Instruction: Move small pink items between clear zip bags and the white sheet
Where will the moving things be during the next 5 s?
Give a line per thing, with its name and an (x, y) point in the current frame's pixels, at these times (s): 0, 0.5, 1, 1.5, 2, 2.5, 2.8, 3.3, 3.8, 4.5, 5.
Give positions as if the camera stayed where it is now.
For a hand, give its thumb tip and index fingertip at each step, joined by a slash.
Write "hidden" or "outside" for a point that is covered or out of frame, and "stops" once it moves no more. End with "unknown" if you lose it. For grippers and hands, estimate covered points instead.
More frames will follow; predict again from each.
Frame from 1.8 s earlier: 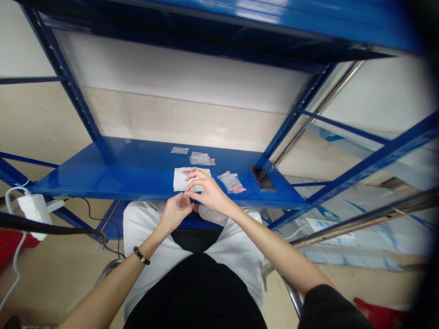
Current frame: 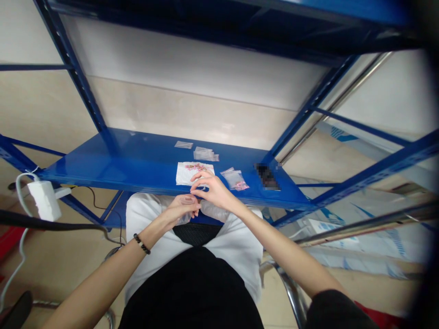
small clear zip bag: (184, 215) (184, 214) (184, 210) (185, 214) (185, 214) (185, 210) (183, 207) (181, 209) (182, 209) (180, 204) (182, 204)
left hand: (202, 206)/(197, 207) (199, 200)/(197, 202) (196, 195)/(195, 199) (200, 202)/(196, 203) (200, 204)/(197, 205) (196, 196)/(194, 198) (192, 191)/(190, 196) (197, 199)/(195, 200) (195, 197)/(192, 199) (189, 192)/(186, 195) (189, 188)/(192, 194)
right hand: (192, 191)/(192, 192) (212, 162)/(210, 164) (212, 165)/(212, 167) (201, 171)/(200, 173) (191, 189)/(190, 193) unknown

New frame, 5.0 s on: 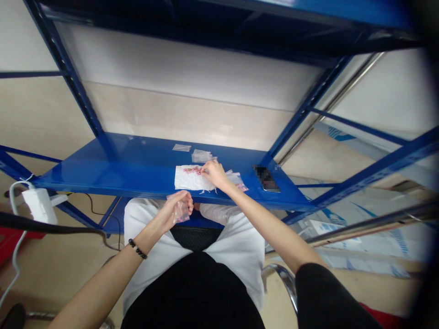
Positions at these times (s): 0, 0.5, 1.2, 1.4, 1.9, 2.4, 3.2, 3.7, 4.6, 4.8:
small clear zip bag: (180, 209) (179, 210) (182, 218) (181, 216) (178, 210) (179, 207) (185, 224) (204, 215) (212, 208) (212, 208)
left hand: (188, 192)/(190, 198) (189, 194)/(189, 197) (198, 209)/(196, 208) (198, 207)/(195, 208) (187, 197)/(186, 199) (186, 191)/(188, 198) (203, 217)/(201, 216) (212, 233)/(217, 225) (207, 214)/(213, 223) (208, 215)/(214, 223)
right hand: (204, 172)/(202, 173) (204, 170)/(203, 172) (184, 199)/(184, 201) (185, 197)/(183, 199) (203, 176)/(198, 176) (207, 171)/(206, 172) (191, 207)/(191, 210) (211, 205)/(210, 207) (223, 198)/(222, 199) (223, 197)/(222, 199)

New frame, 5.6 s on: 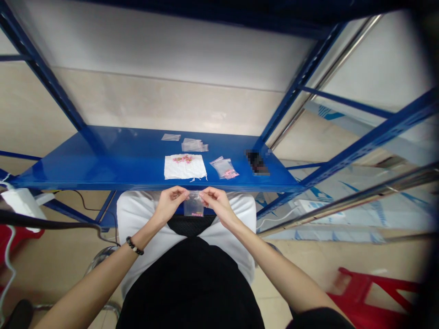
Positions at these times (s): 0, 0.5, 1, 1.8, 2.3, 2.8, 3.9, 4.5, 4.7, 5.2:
small clear zip bag: (194, 204) (194, 200) (192, 199) (191, 202) (192, 201) (191, 205) (200, 195) (197, 200) (195, 205) (205, 191)
left hand: (190, 192)/(189, 194) (188, 191)/(188, 193) (191, 193)/(191, 194) (194, 196)/(194, 198) (191, 192)/(192, 198) (192, 196)/(194, 199) (197, 199)/(202, 202) (200, 203)/(203, 204) (193, 195)/(198, 202) (196, 198)/(203, 200)
right hand: (200, 192)/(201, 197) (201, 192)/(202, 195) (199, 194)/(198, 197) (196, 196)/(197, 200) (200, 195)/(200, 199) (197, 197)/(197, 202) (208, 185)/(210, 191) (204, 188)/(208, 194) (199, 196)/(203, 199) (215, 179)/(214, 185)

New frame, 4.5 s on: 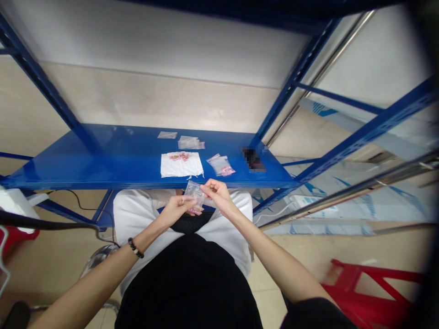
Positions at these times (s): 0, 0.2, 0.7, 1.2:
small clear zip bag: (194, 197) (192, 202) (202, 188) (220, 161)
left hand: (197, 200)/(200, 201) (190, 193)/(195, 199) (192, 195)/(200, 197) (186, 189)/(193, 198)
right hand: (200, 185)/(205, 191) (196, 193)/(200, 196) (212, 176)/(210, 182) (225, 145)/(226, 148)

